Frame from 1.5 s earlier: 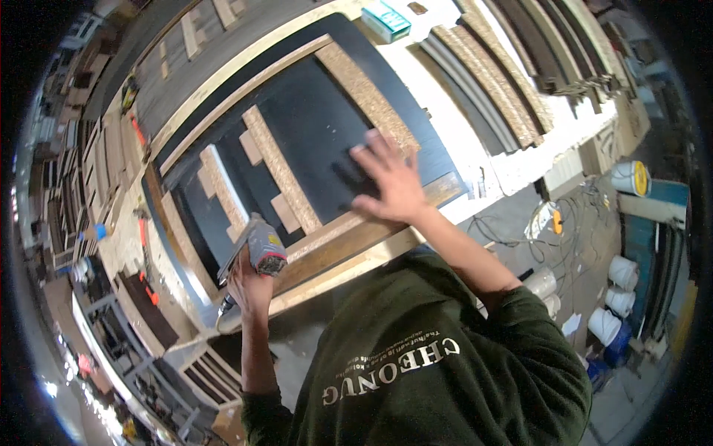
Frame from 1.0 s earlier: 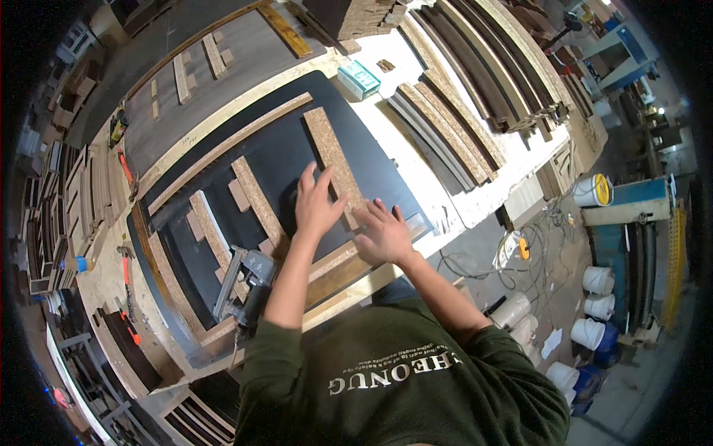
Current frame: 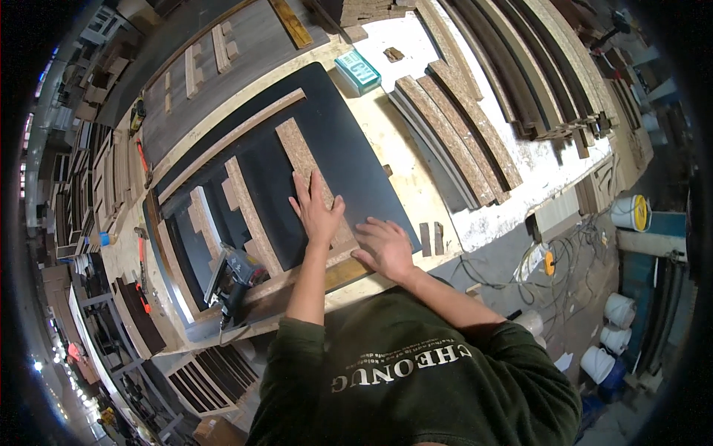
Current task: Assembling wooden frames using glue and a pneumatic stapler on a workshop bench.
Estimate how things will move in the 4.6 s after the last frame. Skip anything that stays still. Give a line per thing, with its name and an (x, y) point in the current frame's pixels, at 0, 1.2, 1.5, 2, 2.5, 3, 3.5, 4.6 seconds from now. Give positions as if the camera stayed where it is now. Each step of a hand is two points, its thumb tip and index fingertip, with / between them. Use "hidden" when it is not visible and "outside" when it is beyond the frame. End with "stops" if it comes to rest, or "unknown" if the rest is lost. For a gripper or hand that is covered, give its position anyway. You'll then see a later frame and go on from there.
grey pneumatic stapler: (232, 279) (232, 279) (232, 279) (240, 272) (282, 284) (312, 274) (314, 274) (327, 273)
left hand: (339, 200)/(315, 170) (342, 199)/(314, 170) (268, 243)/(231, 225) (248, 291)/(230, 270) (285, 293)/(279, 285) (314, 291)/(306, 268) (316, 291)/(308, 267) (327, 289)/(317, 265)
right hand: (358, 252)/(360, 236) (358, 251)/(359, 225) (349, 207)/(349, 173) (297, 178)/(287, 149) (295, 177)/(284, 156) (295, 178)/(283, 158) unknown

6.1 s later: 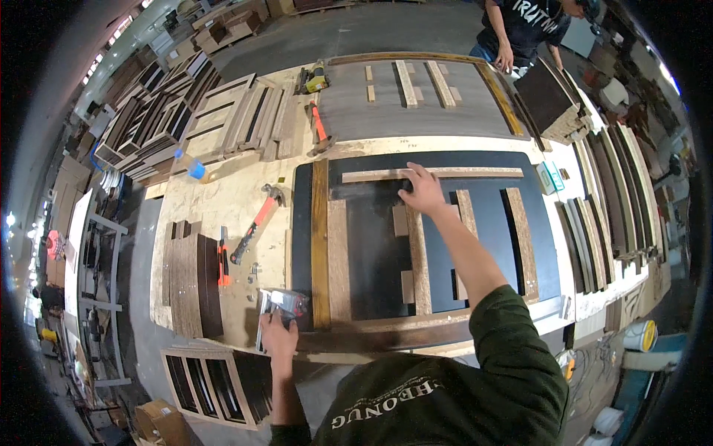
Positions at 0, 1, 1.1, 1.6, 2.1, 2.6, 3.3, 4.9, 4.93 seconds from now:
grey pneumatic stapler: (282, 309) (279, 313) (279, 312) (251, 275) (299, 203) (308, 197) (310, 193) (357, 180) (362, 178)
long narrow chipboard rail: (432, 173) (420, 193) (422, 192) (426, 194) (421, 197) (420, 198) (422, 198) (428, 192) (428, 191)
left hand: (291, 322)/(274, 306) (292, 335)/(273, 314) (293, 331)/(273, 308) (261, 289)/(251, 278) (299, 215)/(299, 204) (308, 209)/(310, 193) (310, 208)/(312, 196) (355, 197)/(358, 184) (362, 195)/(364, 184)
right hand: (402, 194)/(404, 172) (354, 208)/(353, 193) (349, 208)/(348, 193) (344, 213)/(346, 194) (342, 216)/(345, 196) (341, 216)/(345, 195) (342, 221)/(344, 195) (419, 204)/(420, 186) (418, 204)/(419, 185)

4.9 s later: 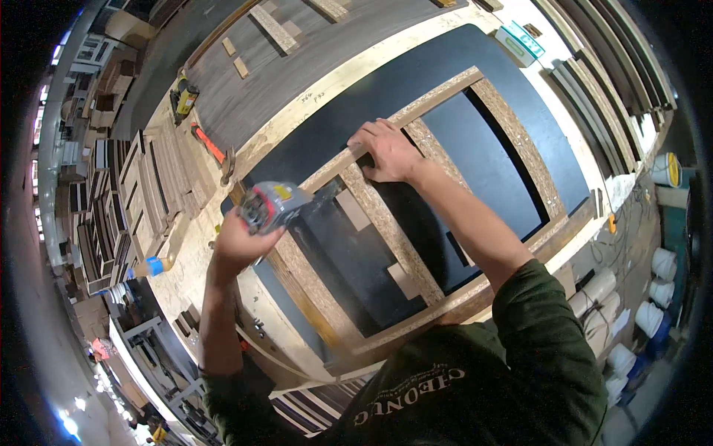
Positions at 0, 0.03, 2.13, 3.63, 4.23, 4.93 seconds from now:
grey pneumatic stapler: (270, 207) (274, 202) (309, 314) (352, 152) (360, 144) (364, 138)
long narrow chipboard rail: (373, 136) (373, 135) (372, 135) (403, 117) stops
left hand: (280, 232)/(275, 209) (285, 223)/(280, 204) (317, 326)/(304, 321) (370, 169)/(343, 156) (370, 162)/(356, 145) (378, 157)/(365, 140)
right hand: (368, 164)/(356, 141) (366, 165)/(354, 142) (362, 170)/(348, 144) (417, 136)/(411, 109) (413, 137)/(410, 111) (415, 138)/(406, 111)

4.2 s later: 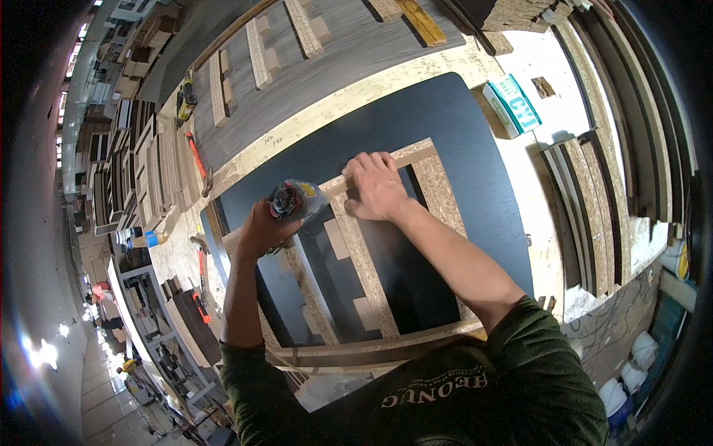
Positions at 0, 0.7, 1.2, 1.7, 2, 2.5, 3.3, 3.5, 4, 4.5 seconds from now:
grey pneumatic stapler: (294, 203) (297, 199) (310, 195) (321, 309) (344, 314) (374, 219) (390, 154) (387, 148) (402, 152) (417, 151)
left hand: (298, 222)/(292, 202) (303, 221)/(299, 200) (311, 212)/(307, 196) (321, 315)/(310, 296) (339, 317)/(332, 305) (354, 242)/(346, 217) (372, 173)/(361, 163) (374, 172)/(364, 153) (381, 170)/(369, 160) (395, 169)/(382, 161)
right hand: (349, 200)/(351, 174) (349, 203)/(349, 171) (350, 201)/(351, 169) (424, 171)/(434, 142) (427, 174)/(428, 155) (425, 174)/(416, 130) (427, 177)/(418, 137) (424, 179)/(417, 137) unknown

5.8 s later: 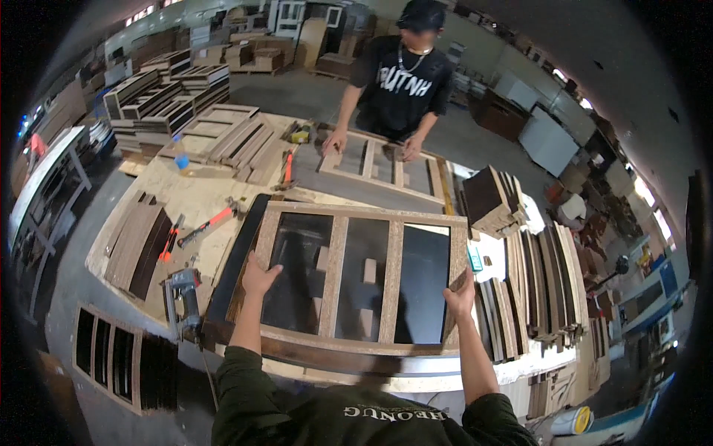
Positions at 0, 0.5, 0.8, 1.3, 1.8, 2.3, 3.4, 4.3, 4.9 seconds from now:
grey pneumatic stapler: (183, 299) (183, 299) (183, 299) (183, 299) (183, 299) (183, 299) (185, 323) (222, 323) (222, 323)
wide chipboard slat: (458, 279) (477, 252) (453, 249) (434, 295) (431, 297) (431, 297) (432, 303) stops
long narrow chipboard rail: (368, 212) (372, 240) (362, 260) (341, 346) (331, 343) (328, 347) (349, 370) stops
ladder-like wooden frame: (363, 279) (382, 217) (367, 240) (357, 292) stops
left hand: (275, 266)/(252, 251) (303, 198)/(281, 183) (239, 237)/(251, 231) (266, 313)/(247, 294) (259, 307)/(243, 292) (258, 316)/(240, 297) (188, 336)/(187, 325) (217, 336)/(208, 314) (216, 333)/(217, 313)
right hand: (447, 289)/(469, 267) (485, 254)/(501, 242) (489, 274)/(479, 260) (435, 331)/(447, 320) (422, 339)/(440, 324) (421, 342)/(441, 324) (272, 344)/(265, 305) unknown

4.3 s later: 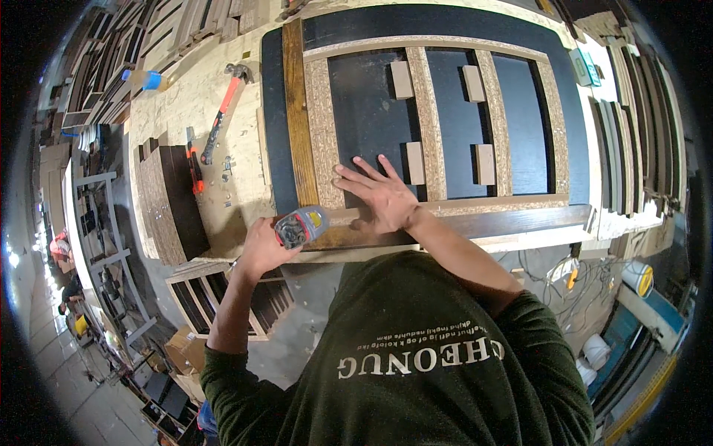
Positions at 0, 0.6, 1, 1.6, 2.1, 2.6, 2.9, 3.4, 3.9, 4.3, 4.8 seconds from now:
grey pneumatic stapler: (299, 227) (299, 230) (302, 231) (309, 229) (299, 237) (382, 215) (389, 208) (392, 213) (400, 211) (406, 208) (466, 202)
left hand: (301, 248)/(277, 222) (297, 246)/(288, 217) (301, 249)/(291, 219) (304, 247)/(290, 217) (300, 253)/(282, 232) (377, 235)/(357, 214) (384, 229)/(365, 209) (388, 231)/(373, 207) (396, 232)/(384, 207) (400, 228)/(389, 207) (461, 222)/(451, 201)

